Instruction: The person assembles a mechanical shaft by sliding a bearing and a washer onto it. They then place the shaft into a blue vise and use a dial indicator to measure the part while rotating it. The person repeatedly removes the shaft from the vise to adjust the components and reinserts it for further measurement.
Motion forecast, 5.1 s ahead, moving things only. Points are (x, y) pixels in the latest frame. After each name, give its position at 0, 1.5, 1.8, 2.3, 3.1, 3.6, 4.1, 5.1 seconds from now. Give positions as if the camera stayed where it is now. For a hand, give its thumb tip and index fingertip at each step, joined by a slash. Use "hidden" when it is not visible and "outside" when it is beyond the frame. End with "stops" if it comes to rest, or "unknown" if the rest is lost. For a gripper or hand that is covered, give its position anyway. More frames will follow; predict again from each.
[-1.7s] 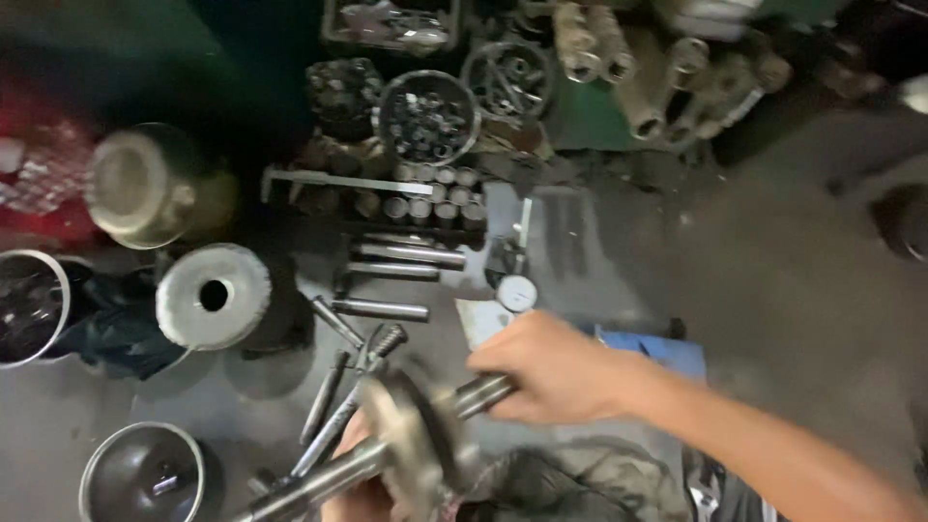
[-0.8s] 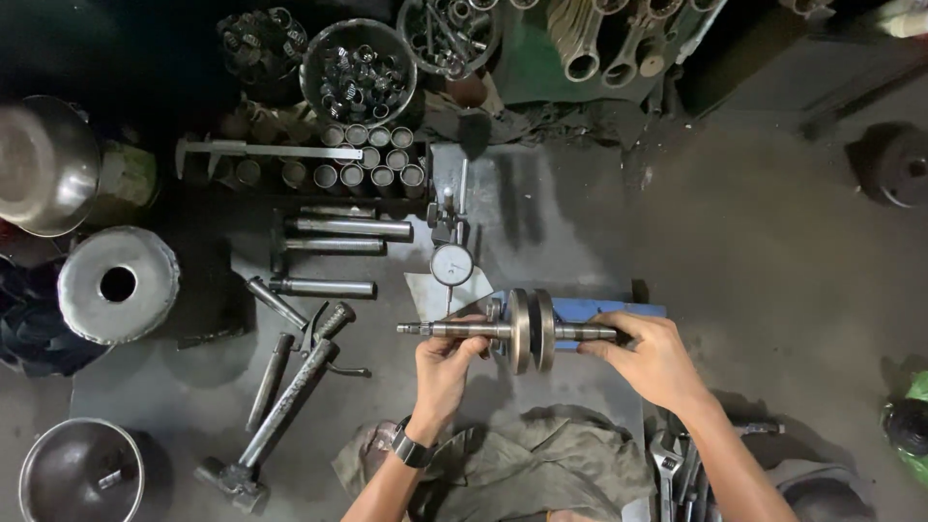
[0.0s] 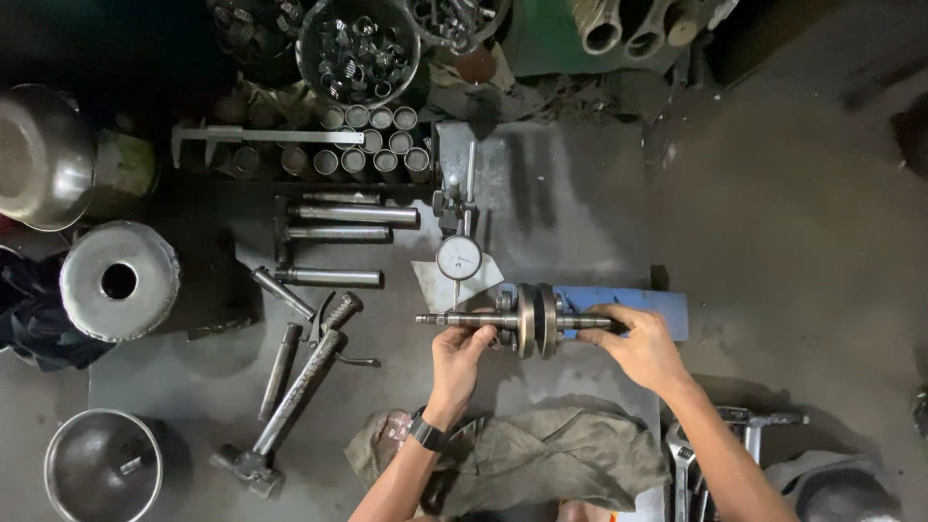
left hand: (488, 329)/(491, 321) (515, 346)/(506, 316) stops
right hand: (583, 335)/(589, 312) (600, 333)/(595, 327) (605, 323)/(595, 336) (606, 318)/(595, 338) (596, 333)/(591, 322) (594, 336)/(591, 319) (597, 333)/(596, 323) (602, 331)/(599, 323)

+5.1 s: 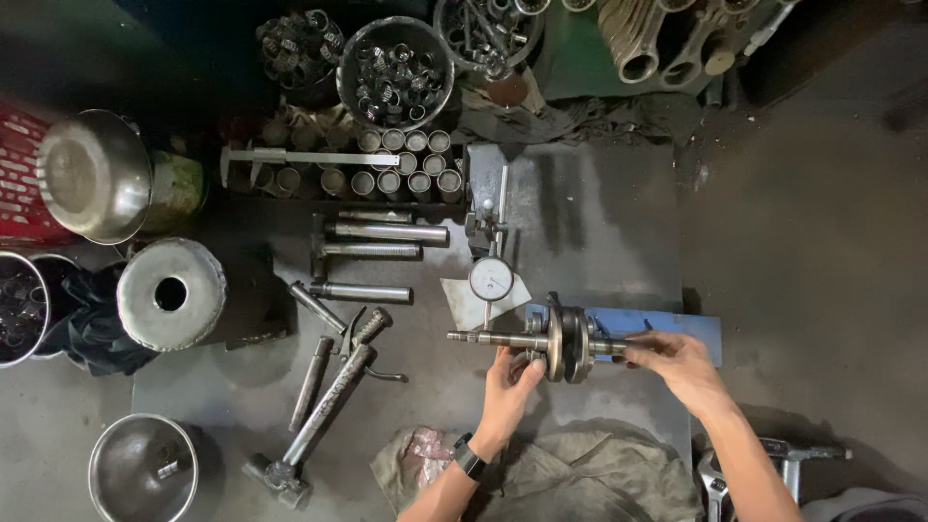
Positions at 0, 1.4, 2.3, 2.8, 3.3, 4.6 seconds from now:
steel crankshaft with connecting rod: (567, 345) (567, 344) (565, 343) (543, 345) (541, 459) outside
metal-handled hammer: (319, 418) (319, 418) (319, 418) (319, 418) (319, 418) (310, 441)
left hand: (541, 364)/(533, 336) (541, 363)/(535, 338) (538, 362)/(532, 337) (491, 344)/(498, 345) (400, 460)/(471, 361) outside
right hand: (631, 353)/(628, 344) (628, 359)/(628, 342) (626, 358)/(627, 340) (564, 324)/(572, 287) (624, 463)/(560, 333) (249, 474)/(218, 447)

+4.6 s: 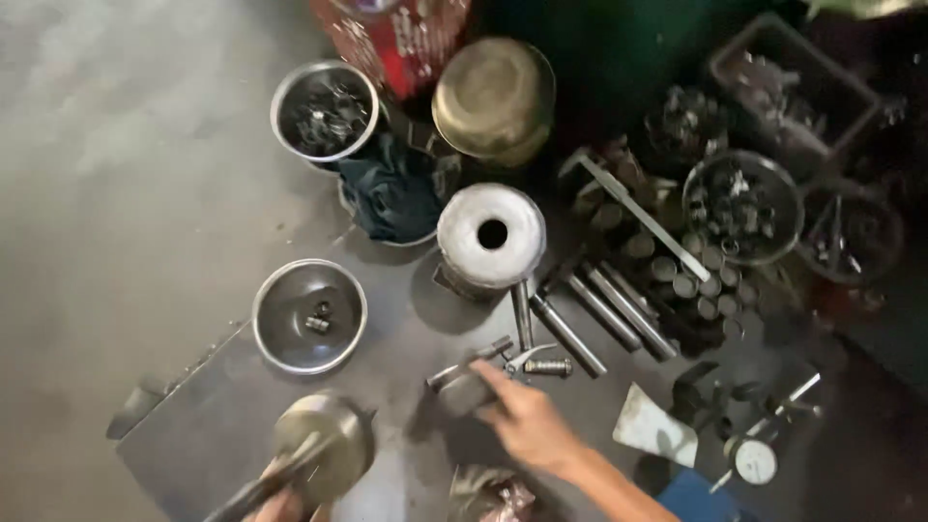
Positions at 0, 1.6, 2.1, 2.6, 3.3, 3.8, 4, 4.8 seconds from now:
steel crankshaft with connecting rod: (319, 449) (348, 378) (510, 451) outside outside outside outside outside
metal-handled hammer: (486, 399) (499, 363) (487, 386) (501, 404) stops
left hand: (334, 430)/(355, 405) (319, 391)/(335, 382) unknown
right hand: (488, 405)/(479, 362) (493, 368)/(493, 335) (447, 416)/(444, 402) outside outside outside outside outside

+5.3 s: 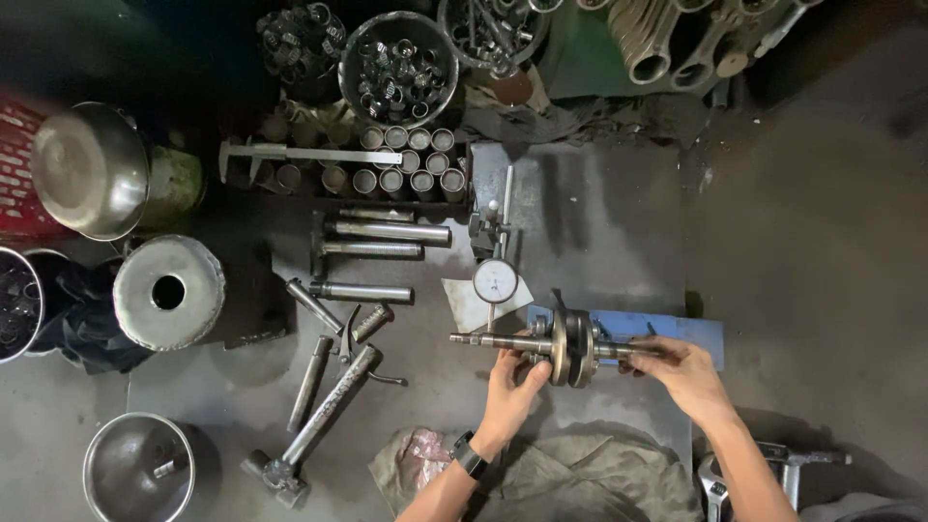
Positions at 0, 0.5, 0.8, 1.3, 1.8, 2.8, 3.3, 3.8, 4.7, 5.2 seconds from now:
left hand: (546, 365)/(541, 342) (542, 364)/(537, 340) (541, 364)/(538, 342) (539, 363)/(538, 346) (540, 364)/(538, 346) (536, 365)/(534, 346) (515, 348)/(513, 334) (517, 346)/(524, 339) (522, 349)/(528, 338) (525, 352)/(530, 342)
right hand: (636, 357)/(633, 349) (630, 351)/(622, 354) (634, 344)/(621, 353) (631, 343)/(621, 352) (630, 345)/(621, 352) (623, 356)/(621, 344) (637, 325)/(619, 336) (550, 265)/(541, 273) (526, 286)/(549, 310) (522, 294)/(549, 314)

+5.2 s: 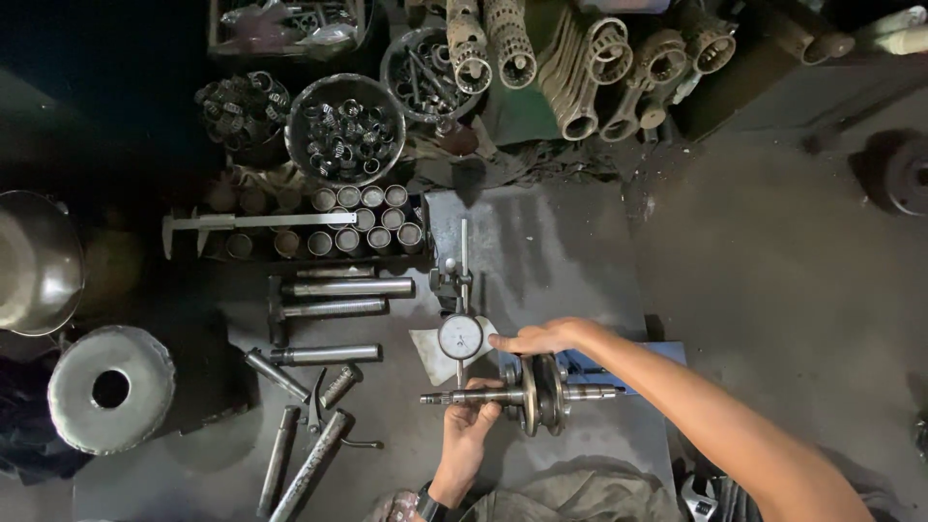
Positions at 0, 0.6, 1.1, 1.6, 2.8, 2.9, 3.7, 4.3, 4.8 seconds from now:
steel crankshaft with connecting rod: (539, 394) (536, 392) (547, 441) (558, 489) (575, 410) (574, 401) (554, 404) (548, 396) (548, 388)
dial indicator on stand: (460, 319) (460, 319) (460, 319) (460, 319) (465, 300) stops
left hand: (499, 405)/(504, 393) (491, 403)/(496, 388) (476, 406)/(523, 420) (535, 379)/(560, 415) (461, 296)/(445, 254) (461, 290)/(447, 252) (513, 423)/(502, 383) (506, 404)/(503, 374) (521, 413)/(516, 384)
right hand: (494, 341)/(525, 356) (589, 404)/(588, 390) (608, 419)/(579, 439) outside (608, 442)/(616, 408) (606, 434)/(611, 402) (574, 430)/(572, 402) (570, 486)/(560, 440) (650, 375)/(643, 394)

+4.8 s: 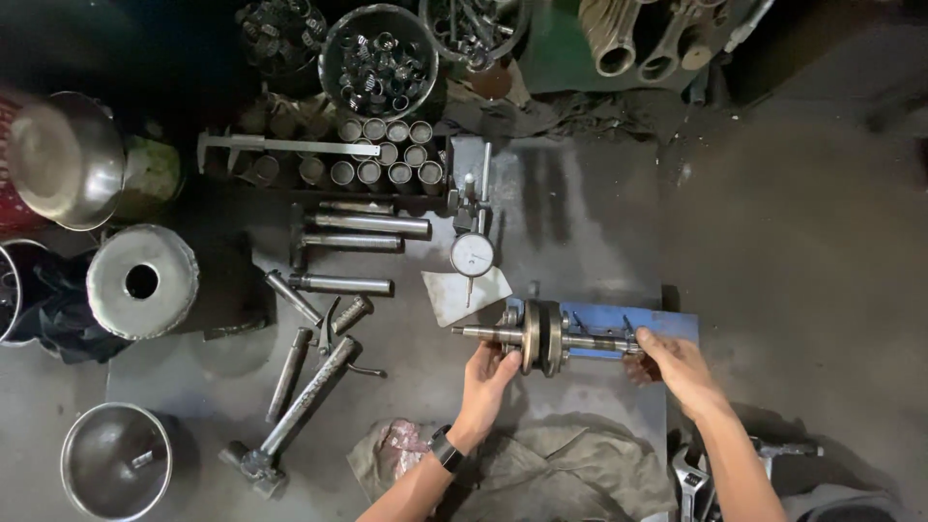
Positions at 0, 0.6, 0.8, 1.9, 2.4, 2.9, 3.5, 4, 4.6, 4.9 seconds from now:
dial indicator on stand: (471, 239) (471, 239) (471, 239) (471, 239) (472, 242) (474, 247) (495, 261) stops
left hand: (515, 355)/(512, 330) (515, 357)/(512, 332) (514, 357)/(512, 331) (513, 355)/(509, 329) (467, 264)/(452, 221) (461, 219)/(462, 194) (483, 256)/(470, 195) (487, 248)/(471, 198) (487, 253)/(472, 201) (488, 256)/(473, 201)
right hand: (642, 334)/(633, 353) (626, 360)/(627, 341) (642, 338)/(628, 332) (633, 347)/(627, 346) (656, 333)/(633, 331) (666, 336)/(637, 338) (677, 334)/(642, 336) (648, 346)/(638, 352) (646, 347)/(636, 357) (643, 348)/(634, 359)

